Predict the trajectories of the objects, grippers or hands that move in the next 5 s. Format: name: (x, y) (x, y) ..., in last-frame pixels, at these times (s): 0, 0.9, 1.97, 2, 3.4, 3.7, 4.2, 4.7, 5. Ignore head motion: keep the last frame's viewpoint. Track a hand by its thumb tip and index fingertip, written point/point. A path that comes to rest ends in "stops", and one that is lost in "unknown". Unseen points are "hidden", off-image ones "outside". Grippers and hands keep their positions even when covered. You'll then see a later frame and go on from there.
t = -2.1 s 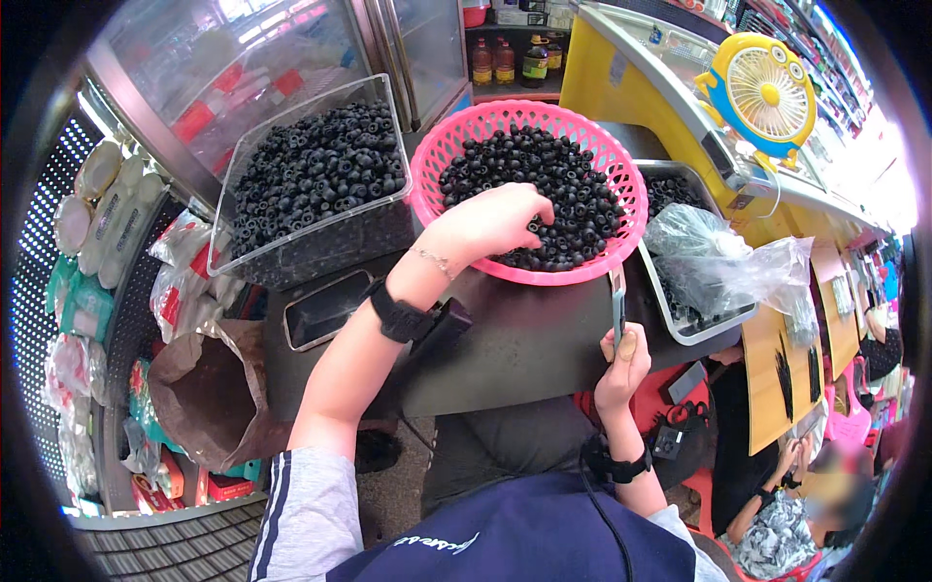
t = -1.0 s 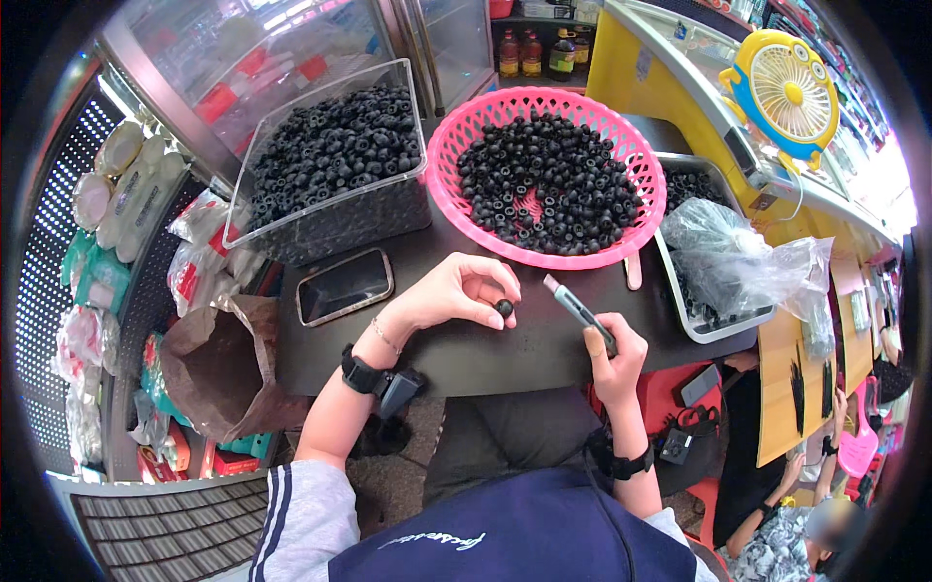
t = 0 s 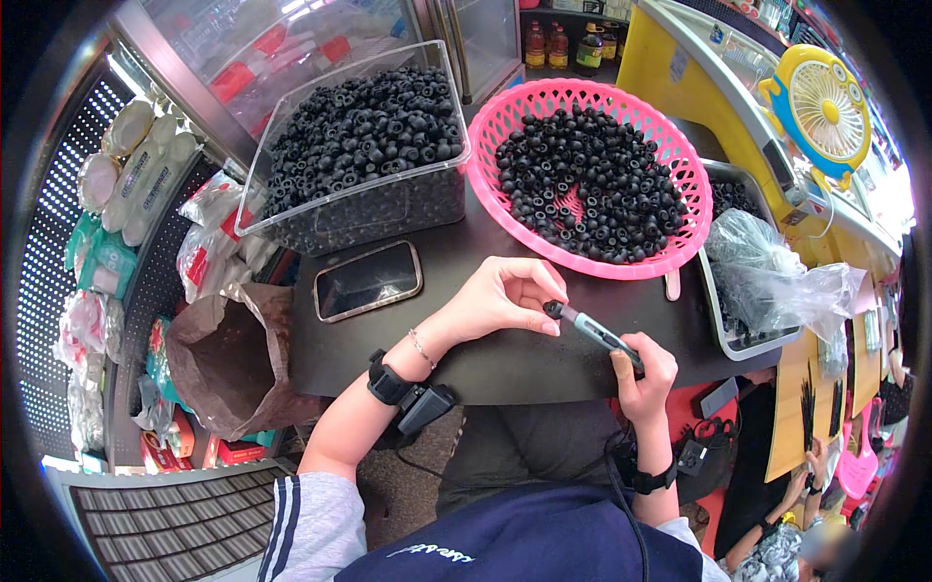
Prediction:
light blue utility knife: (599, 333) (611, 329) (607, 322) (612, 322) (610, 328) (602, 331) (600, 331) (597, 334) (623, 325)
left hand: (550, 332)/(560, 301) (555, 319)/(560, 287) (556, 316)/(561, 290) (555, 314)/(560, 289) (554, 318)/(559, 296) (558, 324)/(571, 289) (559, 327)/(573, 301) (557, 325)/(566, 306) (553, 307)/(562, 287)
right hand: (608, 351)/(621, 346) (616, 344)/(627, 332) (617, 340)/(631, 329) (620, 340)/(633, 329) (623, 343)/(630, 337) (625, 340)/(622, 344) (622, 339)/(620, 346) (621, 341)/(619, 347) (629, 344)/(632, 338)

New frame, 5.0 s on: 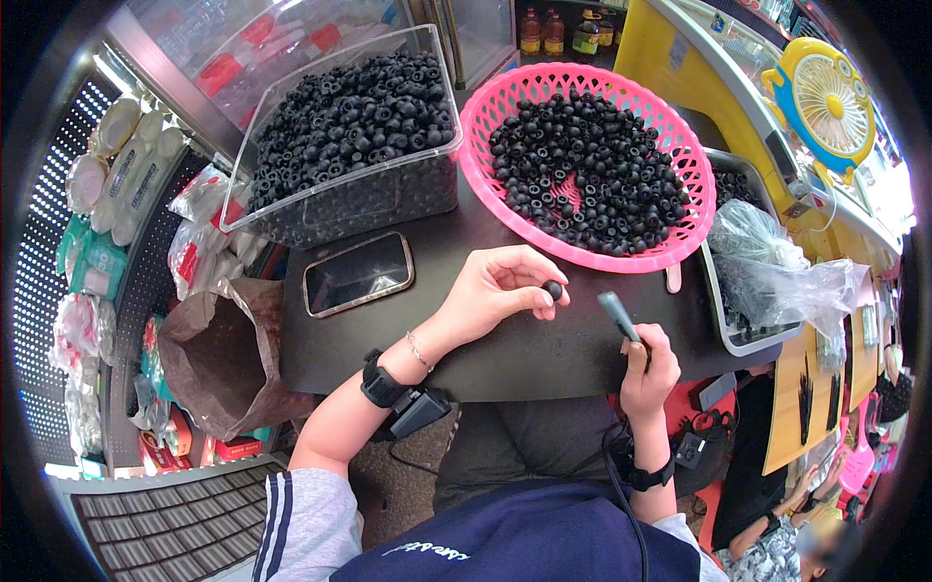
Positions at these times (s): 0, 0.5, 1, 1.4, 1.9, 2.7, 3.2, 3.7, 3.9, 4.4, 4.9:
light blue utility knife: (622, 319) (601, 326) (600, 323) (608, 318) (611, 310) (620, 320) (618, 296) (615, 286) (600, 299) (598, 322) (596, 324)
small black plastic cap: (552, 290) (554, 294) (551, 293) (559, 287) (493, 251) hidden hidden hidden hidden hidden hidden
small black plastic cap: hidden hidden hidden hidden hidden hidden (580, 204) (535, 303) (542, 311) (537, 319) (536, 323)
left hand: (550, 301)/(560, 280) (550, 299)/(562, 284) (552, 318)/(565, 287) (551, 291)/(566, 280) (484, 247)/(485, 230) (547, 215)/(560, 200) (583, 217)/(576, 191) (538, 317)/(529, 290) (546, 329)/(539, 303) (544, 335)/(541, 309) (546, 340)/(543, 312)
right hand: (629, 338)/(631, 331) (621, 342)/(631, 328) (621, 342)/(633, 328) (627, 338)/(637, 325) (627, 331)/(633, 319) (632, 335)/(627, 335) (638, 319)/(626, 318) (625, 318)/(613, 311) (618, 326)/(612, 315) (611, 341)/(610, 321) (609, 343)/(612, 321)

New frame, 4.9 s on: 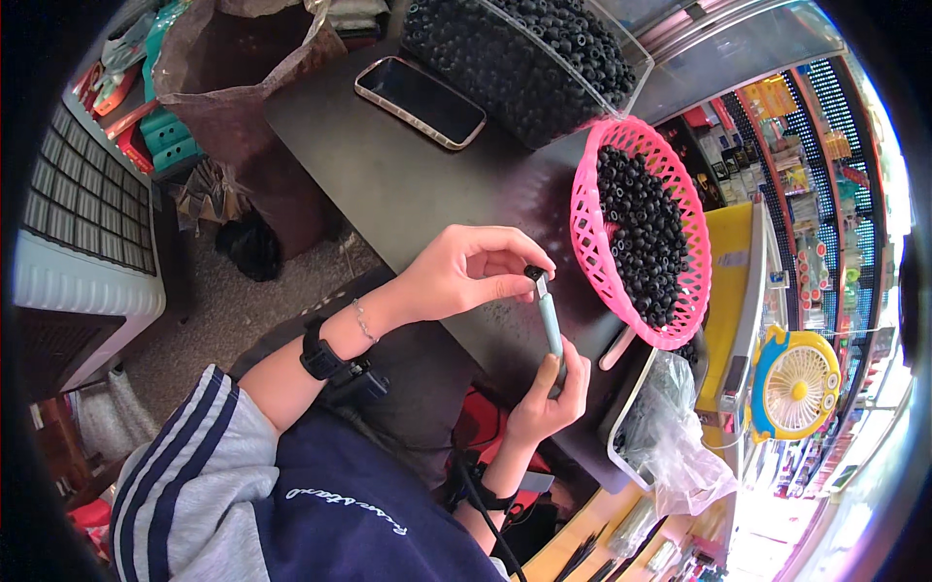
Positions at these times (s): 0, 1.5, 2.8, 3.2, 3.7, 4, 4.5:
light blue utility knife: (552, 326) (547, 328) (577, 327) (571, 327) (563, 330) (555, 333) (553, 335)
small black plastic cap: (534, 272) (529, 285) (545, 310) (534, 291) (531, 282) (530, 287) (532, 290)
left hand: (527, 292)/(549, 270) (531, 308)/(546, 293) (544, 327)/(550, 309) (536, 311)/(541, 294) (529, 301)/(537, 276) (528, 307)/(539, 285) (528, 305)/(542, 287)
right hand: (550, 349)/(563, 337) (560, 353)/(534, 365) (584, 356)/(563, 343) (575, 359)/(572, 337) (565, 360)/(573, 343) (555, 361)/(566, 342) (554, 361)/(564, 345)

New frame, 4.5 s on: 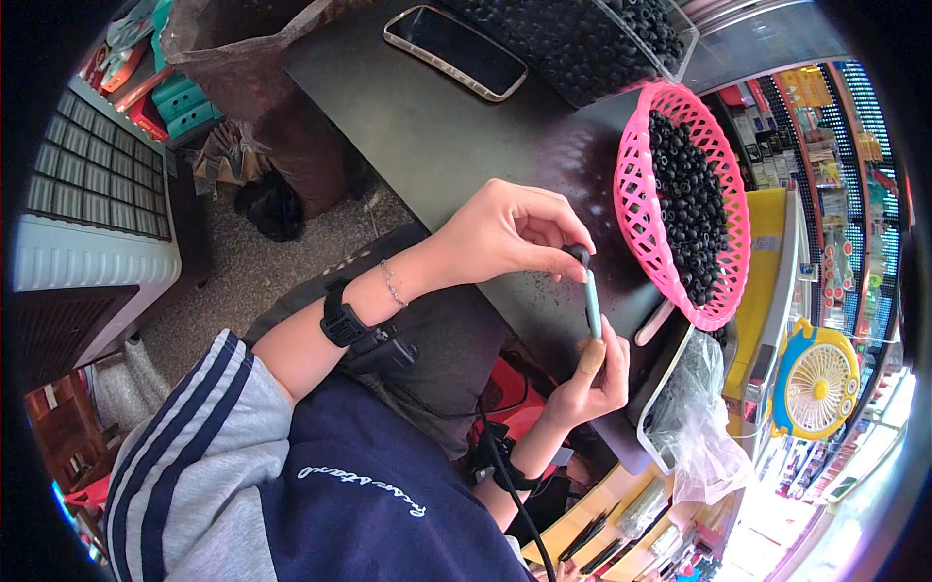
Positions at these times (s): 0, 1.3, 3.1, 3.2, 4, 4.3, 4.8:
right hand: (592, 334)/(603, 317) (609, 329)/(579, 334) (605, 334)/(604, 325) (605, 334)/(604, 325) (591, 336)/(599, 331) (596, 335)/(600, 329) (615, 341)/(586, 336)

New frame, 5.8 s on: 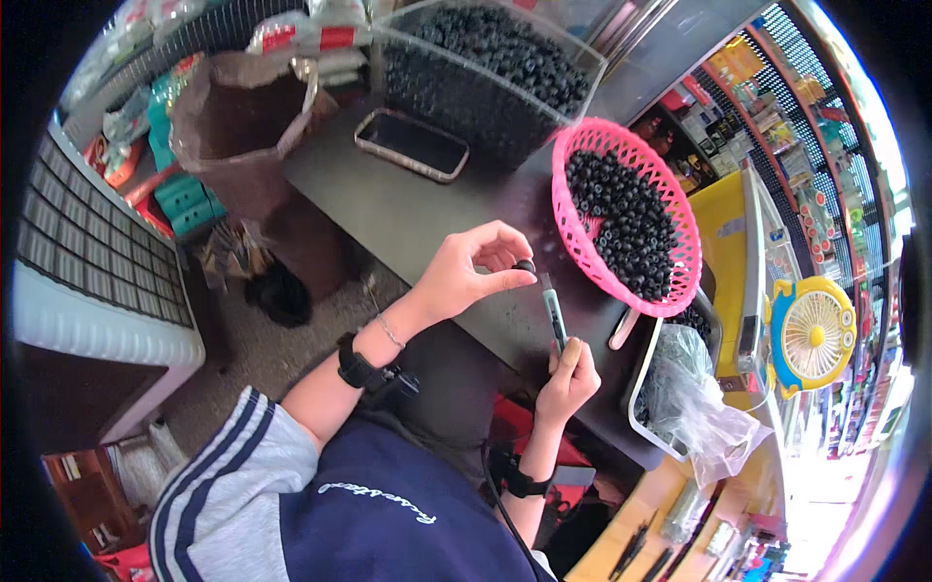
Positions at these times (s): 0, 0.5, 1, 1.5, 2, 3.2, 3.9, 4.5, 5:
light blue utility knife: (555, 316) (537, 306) (543, 296) (560, 298) (566, 309) (531, 316) (522, 318) stops
small black plastic cap: hidden hidden hidden (531, 215) (496, 253) (490, 262) (488, 279) (487, 272) (488, 282)
left hand: (525, 277)/(523, 253) (594, 102)/(595, 69) (571, 224)/(578, 220) (529, 229)/(540, 210) (494, 268)/(502, 245) (487, 272)/(497, 253) (488, 298)/(499, 273) (488, 292)/(500, 263) (485, 306)/(508, 275)
right hand: (573, 338)/(556, 345) (560, 329)/(548, 343) (559, 327)/(554, 330) (565, 328)/(562, 335) (567, 335)/(570, 332) (542, 340)/(553, 332) (537, 342)/(548, 334) (536, 343)/(546, 336) (540, 340)/(538, 344)

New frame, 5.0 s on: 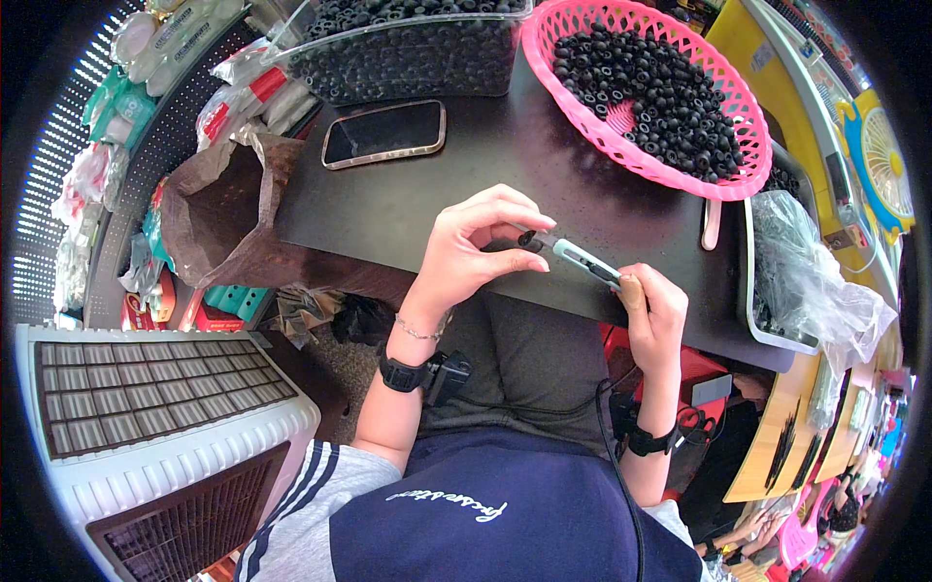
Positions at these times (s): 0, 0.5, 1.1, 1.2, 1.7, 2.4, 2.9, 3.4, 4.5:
left hand: (540, 268)/(548, 222) (541, 266)/(547, 230) (540, 267)/(546, 237) (539, 268)/(546, 238) (538, 266)/(546, 237) (533, 252)/(536, 220) stops

